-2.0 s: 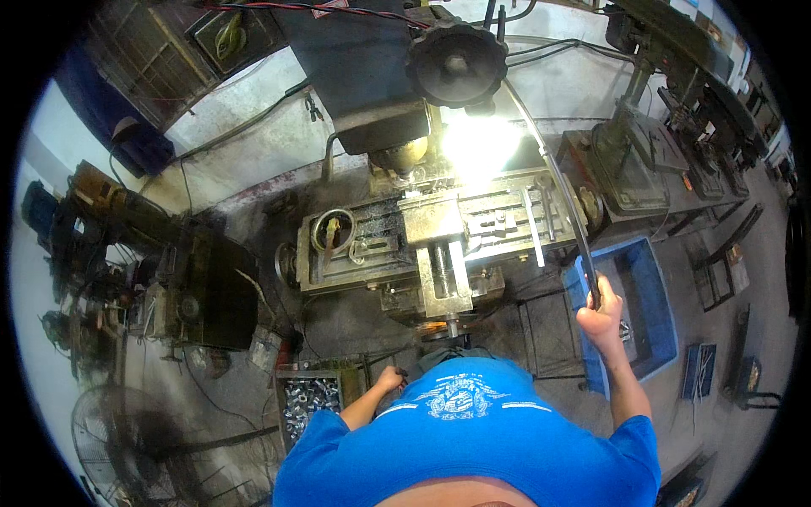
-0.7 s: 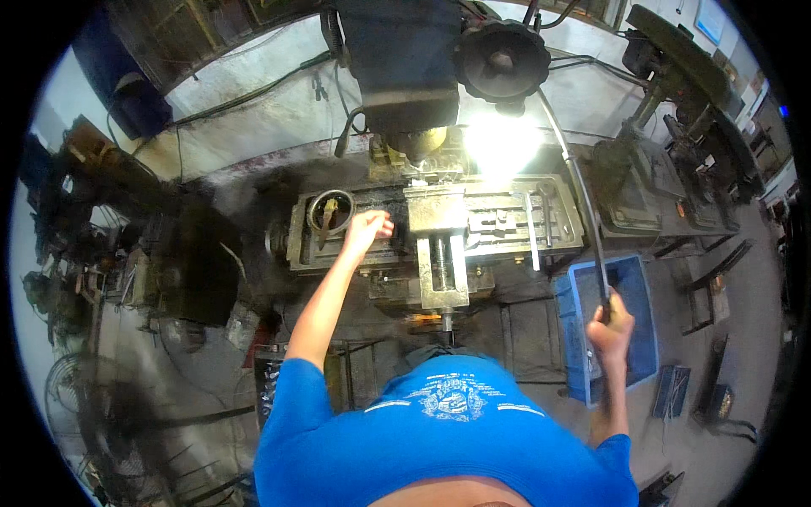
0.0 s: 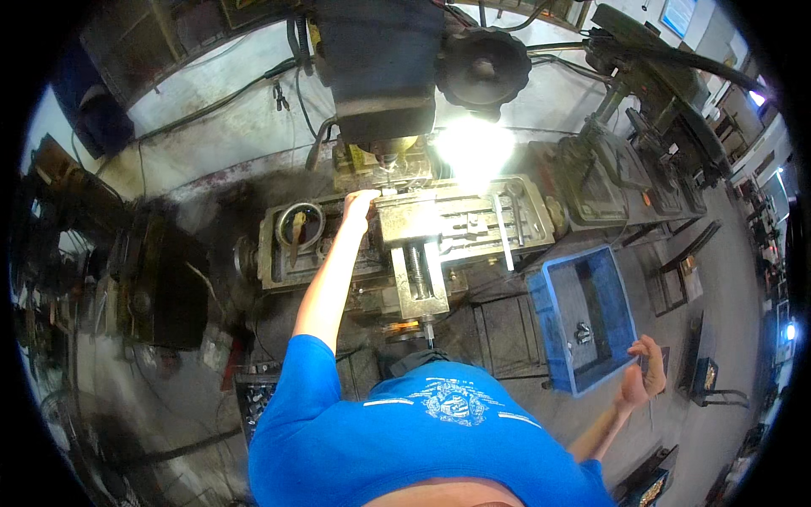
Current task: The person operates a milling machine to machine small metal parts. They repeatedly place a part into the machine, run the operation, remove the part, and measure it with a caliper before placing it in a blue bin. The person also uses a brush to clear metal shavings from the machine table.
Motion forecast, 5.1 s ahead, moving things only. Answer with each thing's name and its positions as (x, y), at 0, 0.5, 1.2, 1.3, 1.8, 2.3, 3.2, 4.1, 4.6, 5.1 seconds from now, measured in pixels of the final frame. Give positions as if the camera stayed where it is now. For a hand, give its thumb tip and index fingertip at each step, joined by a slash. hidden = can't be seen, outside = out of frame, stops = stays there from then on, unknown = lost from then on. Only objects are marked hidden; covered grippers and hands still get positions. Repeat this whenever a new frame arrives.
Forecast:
small cylindrical metal part: (387, 193) (362, 217) (475, 292) (479, 296) (478, 317) (483, 315) (486, 315) (485, 313) (569, 303) (581, 329)
left hand: (375, 190)/(377, 193) (350, 218)/(354, 217) (455, 302)/(456, 304) (460, 307)/(459, 311) (456, 299)/(452, 319) (458, 320)/(458, 307) (462, 316)/(464, 295) (466, 314)/(468, 303) (440, 314)/(444, 300) (327, 324)/(326, 307)
right hand: (633, 367)/(646, 336) (579, 350)/(578, 326) (461, 342)/(457, 311) (465, 343)/(459, 317) (473, 354)/(464, 335) (480, 353)/(470, 333) (485, 351)/(475, 333) (484, 348)/(476, 331) (559, 324)/(560, 307) (568, 337)/(569, 339)

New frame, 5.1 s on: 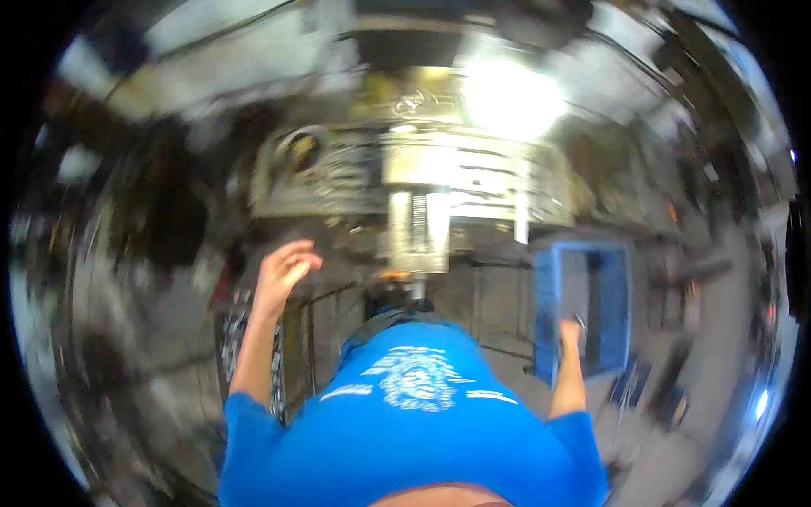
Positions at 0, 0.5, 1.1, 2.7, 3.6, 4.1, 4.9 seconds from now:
small cylindrical metal part: hidden hidden hidden (387, 129) (393, 131) (401, 129) (404, 129)
left hand: (308, 264)/(310, 245) (254, 358)/(249, 350) (253, 338)/(248, 337) (385, 131)/(388, 126) (386, 132)/(389, 129) (393, 130)/(396, 129) (323, 154)/(319, 149)
right hand: (561, 325)/(562, 327) (584, 287)/(583, 291) (565, 277)/(563, 266) (505, 342)/(502, 322) (500, 350)/(499, 330) stops

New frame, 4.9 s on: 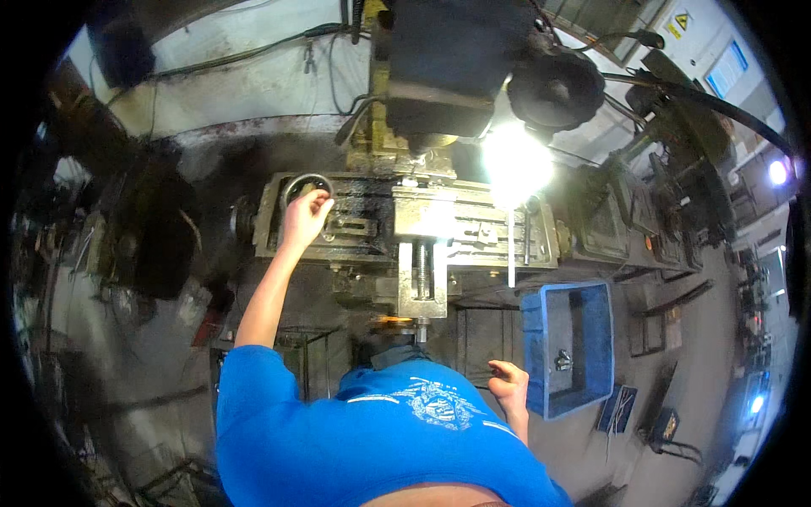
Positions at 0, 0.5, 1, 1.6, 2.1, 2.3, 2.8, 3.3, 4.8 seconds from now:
long metal feed lever with black grip: (706, 99) (706, 99) (706, 99) (706, 99) (706, 99) (706, 99) (706, 99) (706, 99) (716, 178)
small wooden-handled brush: (305, 193) (302, 205) (294, 201) (374, 190) (386, 191) (375, 188) (316, 204) stops
left hand: (331, 202)/(326, 197) (304, 228)/(296, 210) (282, 215)/(281, 205) (357, 200)/(364, 197) (372, 196)/(378, 193) (356, 197)/(363, 194) (309, 211)/(312, 205) (293, 228)/(295, 223) (393, 202)/(395, 183)
right hand: (495, 381)/(492, 364) (496, 370)/(493, 354) (494, 371)/(491, 356) (491, 372)/(487, 357) (488, 385)/(487, 369) (493, 381)/(491, 365) (491, 375)/(488, 360) (502, 374)/(500, 357) (775, 307)/(791, 262)

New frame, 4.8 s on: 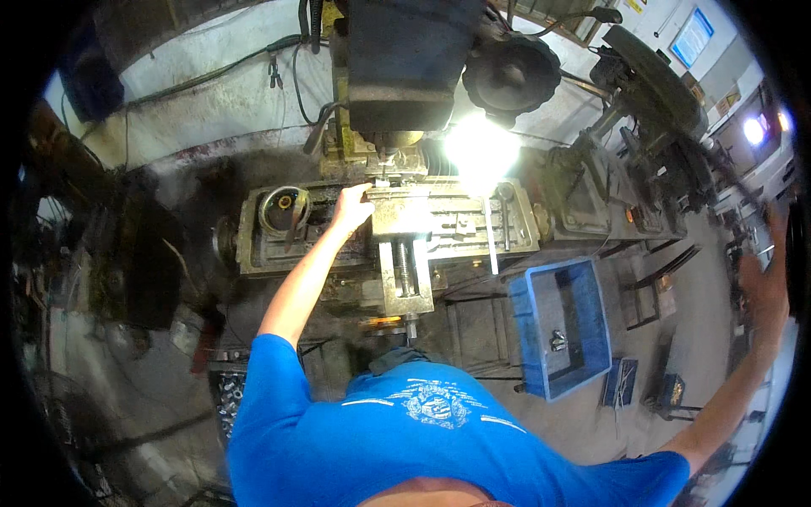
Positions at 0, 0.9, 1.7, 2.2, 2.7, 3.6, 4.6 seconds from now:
long metal feed lever with black grip: (684, 142) (583, 202) (568, 201) (555, 205) (543, 204) (541, 202) (516, 191)
left hand: (370, 205)/(370, 185) (367, 208)/(370, 185) (348, 308)/(354, 298) (365, 364)/(362, 363) (348, 381)/(340, 375) (340, 374)/(340, 373) (319, 347)/(319, 342)
right hand: (763, 259)/(774, 214) (604, 337)/(610, 292) (582, 331)/(583, 289) (573, 330)/(575, 289) (565, 323)/(564, 286) (552, 318)/(558, 285) (517, 292)/(523, 267)

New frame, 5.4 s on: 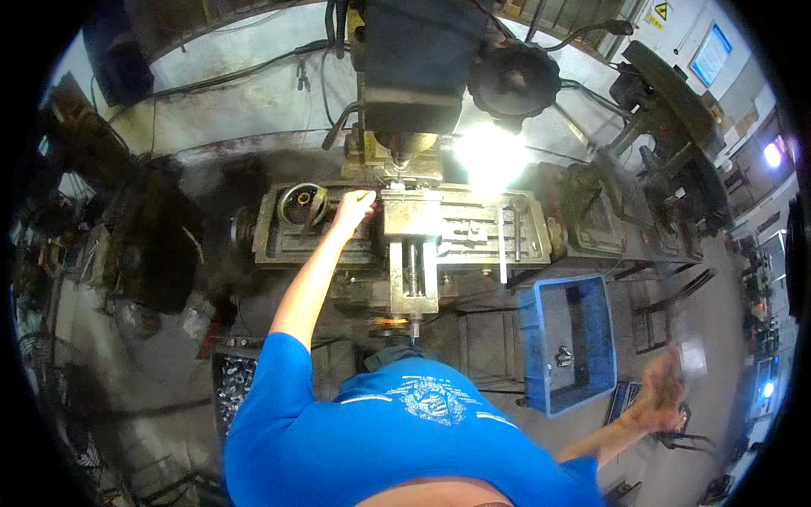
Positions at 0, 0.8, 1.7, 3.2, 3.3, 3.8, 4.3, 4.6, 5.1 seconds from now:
long metal feed lever with black grip: (629, 209) (680, 77) hidden hidden hidden hidden hidden hidden hidden
small cylindrical metal part: (395, 186) (352, 191) (474, 281) (477, 320) (475, 321) (466, 322) (479, 292) (495, 258) (496, 251)
left hand: (373, 194)/(376, 197) (346, 186)/(346, 188) (448, 289)/(442, 292) (457, 321)/(462, 303) (457, 324)/(462, 306) (453, 327)/(460, 309) (463, 299)/(468, 285) (476, 279)/(468, 262) (475, 269)/(468, 252)
right hand: (670, 409)/(681, 342) (594, 387)/(585, 358) (442, 327)/(446, 294) (470, 359)/(462, 336) (468, 360)/(460, 337) (466, 357)/(458, 344) (478, 334)/(481, 325) (525, 277)/(522, 262) (490, 269)/(483, 267)

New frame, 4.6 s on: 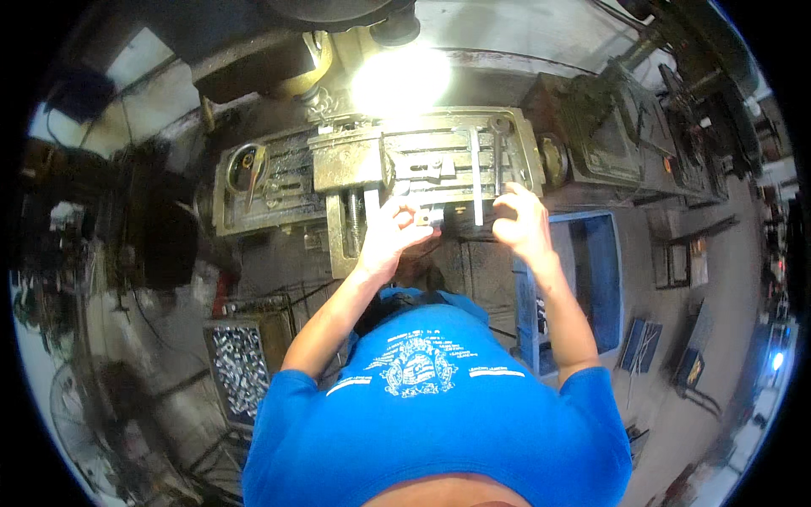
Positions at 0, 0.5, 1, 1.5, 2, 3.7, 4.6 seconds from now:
small cylindrical metal part: (428, 218) (429, 212) (424, 214) (430, 223) (422, 248) stops
steel vernier caliper: (476, 175) (473, 172) (498, 155) (512, 186) (480, 213) (465, 208) (468, 210)
left hand: (429, 233)/(420, 211) (425, 221)/(418, 199) (420, 225)/(417, 204) (421, 238)/(427, 210) (416, 260)/(418, 239) (408, 249)/(414, 237) (412, 250)/(418, 242)
right hand: (504, 222)/(501, 203) (470, 206)/(463, 203) (487, 172)/(485, 175) (527, 235)/(507, 203) (499, 256)/(477, 231) (477, 238)/(469, 224) (477, 239)/(470, 223)

